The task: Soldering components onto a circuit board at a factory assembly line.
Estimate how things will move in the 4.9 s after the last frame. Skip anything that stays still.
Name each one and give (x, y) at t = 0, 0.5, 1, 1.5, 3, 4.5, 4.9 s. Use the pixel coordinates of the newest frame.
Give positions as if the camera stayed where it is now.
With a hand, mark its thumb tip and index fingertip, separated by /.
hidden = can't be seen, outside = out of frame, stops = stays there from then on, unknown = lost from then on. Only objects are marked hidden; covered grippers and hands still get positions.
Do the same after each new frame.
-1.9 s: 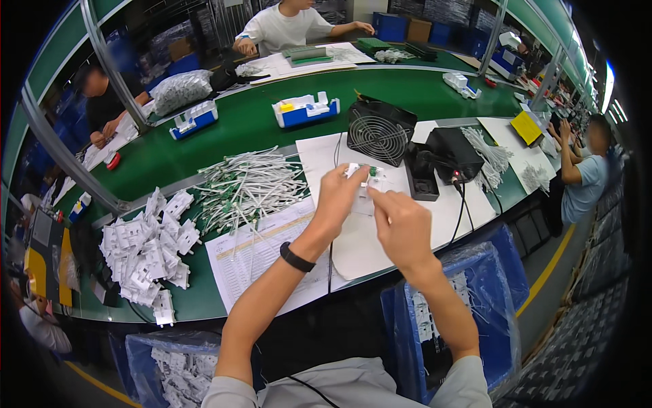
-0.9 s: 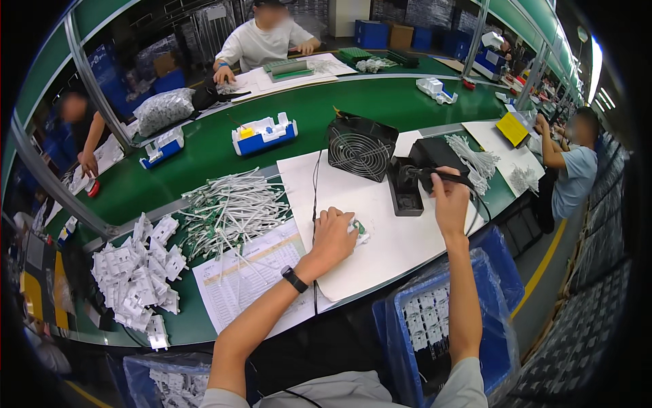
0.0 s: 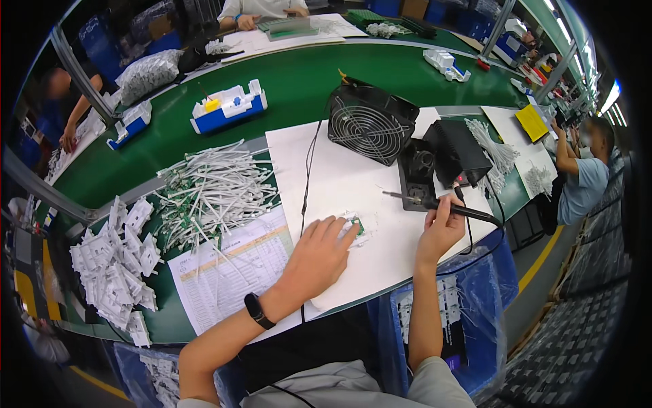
white plastic housing with circuit board: (352, 228) (347, 228) (348, 227) (349, 227) (337, 223) (341, 208) (341, 211)
black soldering iron: (440, 205) (413, 222) (407, 216) (408, 215) (402, 221) (402, 206) (388, 221)
left hand: (345, 252)/(356, 225) (327, 249)/(348, 226) (329, 249)/(350, 225) (333, 248)/(350, 223) (309, 241)/(339, 217) (339, 234)/(337, 213) (336, 237)/(333, 215)
right hand: (445, 195)/(442, 195) (415, 209)/(417, 212) (415, 202)/(416, 205) (419, 200)/(418, 204) (402, 212)/(402, 214) (399, 195)/(406, 199) (386, 209)/(394, 214)

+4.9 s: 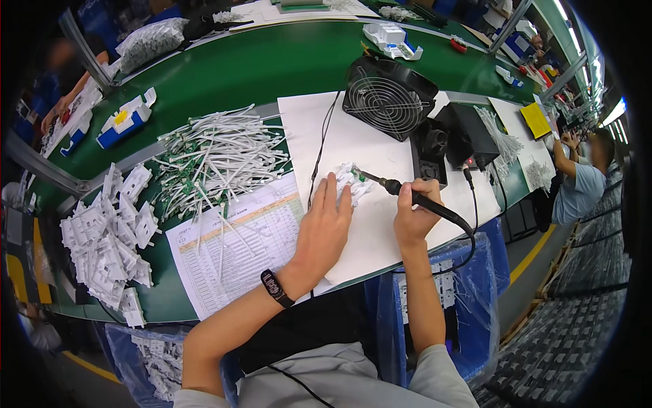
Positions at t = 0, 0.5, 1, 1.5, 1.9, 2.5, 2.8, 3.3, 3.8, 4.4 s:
white plastic housing with circuit board: (352, 183) (356, 183) (355, 183) (354, 183) (358, 183) (360, 183) (362, 181) stops
black soldering iron: (407, 193) (401, 191) (395, 193) (395, 201) (421, 194) (412, 196) (409, 200) (409, 205) (478, 179) (454, 145)
right hand: (401, 182)/(409, 188) (395, 181)/(403, 186) (387, 184)/(397, 191) (387, 192)/(397, 198) (426, 181)/(429, 194) (410, 182)/(416, 195) (406, 186)/(415, 198) (404, 191)/(414, 202) (484, 170)/(482, 180) (446, 133)/(447, 139)

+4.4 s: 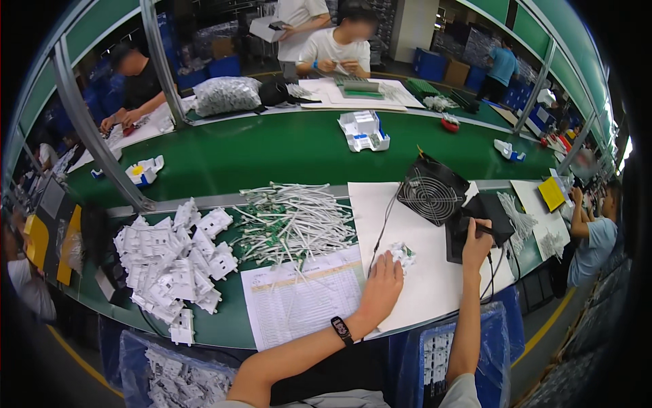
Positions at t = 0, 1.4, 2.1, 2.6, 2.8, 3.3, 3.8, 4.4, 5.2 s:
white plastic housing with circuit board: (401, 256) (294, 153) (165, 180) stops
white plastic housing: hidden hidden hidden (215, 222) (215, 222) (222, 221) (226, 220) (228, 218) (232, 222)
small green circuit board with white wire: hidden hidden hidden hidden hidden hidden (279, 191) (274, 190) (238, 210)
left hand: (392, 281)/(395, 260) (287, 159)/(281, 155) (245, 155)/(241, 142) (245, 184)/(239, 175) (207, 205)/(199, 196) (225, 242)/(210, 216) (223, 240)/(211, 223) (221, 236)/(216, 212) (217, 234)/(244, 204)
right hand: (473, 218)/(473, 223) (435, 245)/(441, 258) (436, 252)/(442, 264) (443, 249)/(448, 264) (418, 238)/(426, 250) (281, 183)/(283, 181) (284, 192)/(285, 189) (279, 190)/(280, 187) (250, 209)/(226, 189)

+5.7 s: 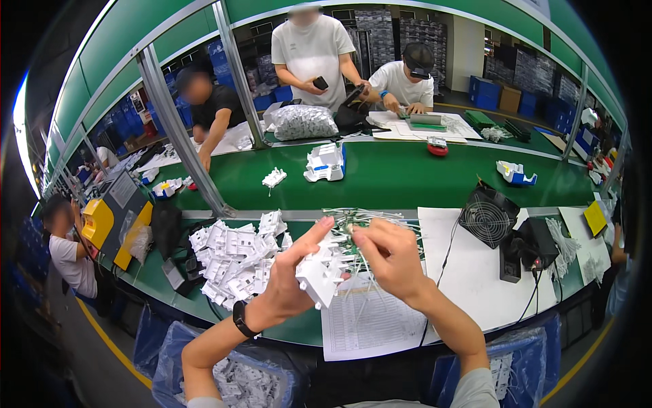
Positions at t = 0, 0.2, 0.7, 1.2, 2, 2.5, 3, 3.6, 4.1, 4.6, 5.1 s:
white plastic housing: (322, 271) (320, 281) (332, 290) (352, 280) (459, 280) stops
small green circuit board with white wire: (347, 233) (350, 244) (348, 265) (371, 270) (470, 274) stops
blue wrist strap: hidden hidden hidden hidden hidden hidden hidden (437, 372) (481, 392) (461, 372) (457, 366)
left hand: (346, 279)/(319, 247) (346, 288)/(316, 261) (352, 297)/(332, 269) (353, 301)/(351, 260) outside outside/(349, 404) (400, 382)/(385, 375) (425, 402)/outside (402, 381)/(411, 360) (454, 370)/(457, 371) (444, 372)/(448, 351)
right hand: (357, 239)/(352, 233) (359, 252)/(353, 243) (354, 277)/(354, 273) (371, 277)/(373, 272) (463, 311)/(457, 312) (431, 327)/(435, 324) (442, 323)/(448, 318) outside/(389, 399) (469, 396)/(474, 382) (470, 374)/(473, 357) (454, 364)/(456, 363)

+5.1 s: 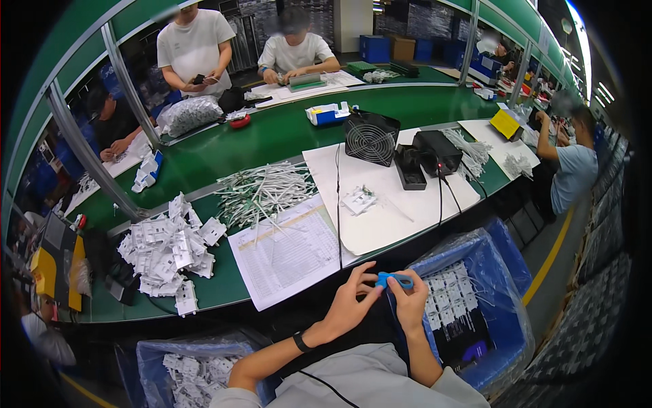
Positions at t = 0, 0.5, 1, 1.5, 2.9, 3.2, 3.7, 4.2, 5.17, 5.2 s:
white plastic housing: (359, 200) (359, 200) (359, 200) (359, 200) (358, 200) (372, 204) (348, 215) (357, 218) (357, 211) (356, 212)
small green circuit board with white wire: (368, 192) (368, 192) (368, 192) (368, 192) (367, 192) (378, 192) (354, 200) (366, 207) stops
left hand: (380, 288)/(376, 268) (381, 295)/(382, 281) (384, 294)/(390, 291) (382, 286)/(385, 276) (388, 280)/(382, 249) (351, 231)/(343, 210) (349, 200)/(346, 196) (361, 205)/(355, 196) (384, 230)/(387, 218) (383, 229)/(384, 220)
right hand: (389, 279)/(391, 277) (391, 276)/(400, 282) (382, 266)/(396, 271) (386, 270)/(383, 264) (353, 209)/(372, 188) (365, 220)/(382, 184) (366, 220)/(383, 183) (417, 159)/(417, 155) stops

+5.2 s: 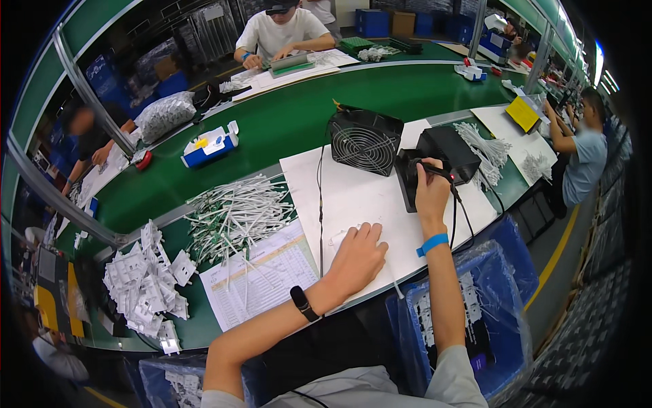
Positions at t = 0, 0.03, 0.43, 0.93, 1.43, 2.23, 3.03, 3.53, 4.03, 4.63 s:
black soldering iron: (435, 170) (435, 170) (435, 172) (435, 172) (435, 171) (434, 171) (439, 166) (452, 170) (445, 184) (427, 213)
white plastic housing: (346, 238) (346, 238) (356, 243) (354, 242) (357, 242) (358, 244) (362, 239) stops
small green circuit board with white wire: (360, 239) (360, 239) (361, 238) (360, 238) (363, 238) (365, 239) (368, 232) (370, 228) (367, 226) (366, 231)
left hand: (379, 261)/(383, 247) (378, 259)/(380, 247) (357, 236)/(358, 231) (345, 247)/(348, 244) (340, 269)/(353, 253) (357, 248)/(347, 246) (359, 240)/(348, 230) (358, 235)/(349, 223) (355, 231)/(353, 214) (353, 250)/(364, 229)
right hand: (420, 164)/(423, 162) (420, 164)/(423, 162) (420, 164)/(423, 162) (420, 164)/(422, 162) (419, 164)/(422, 163) (418, 164)/(419, 161) (424, 160)/(427, 163) (445, 159)/(446, 165) (442, 177)/(440, 176) (422, 206)/(423, 210)

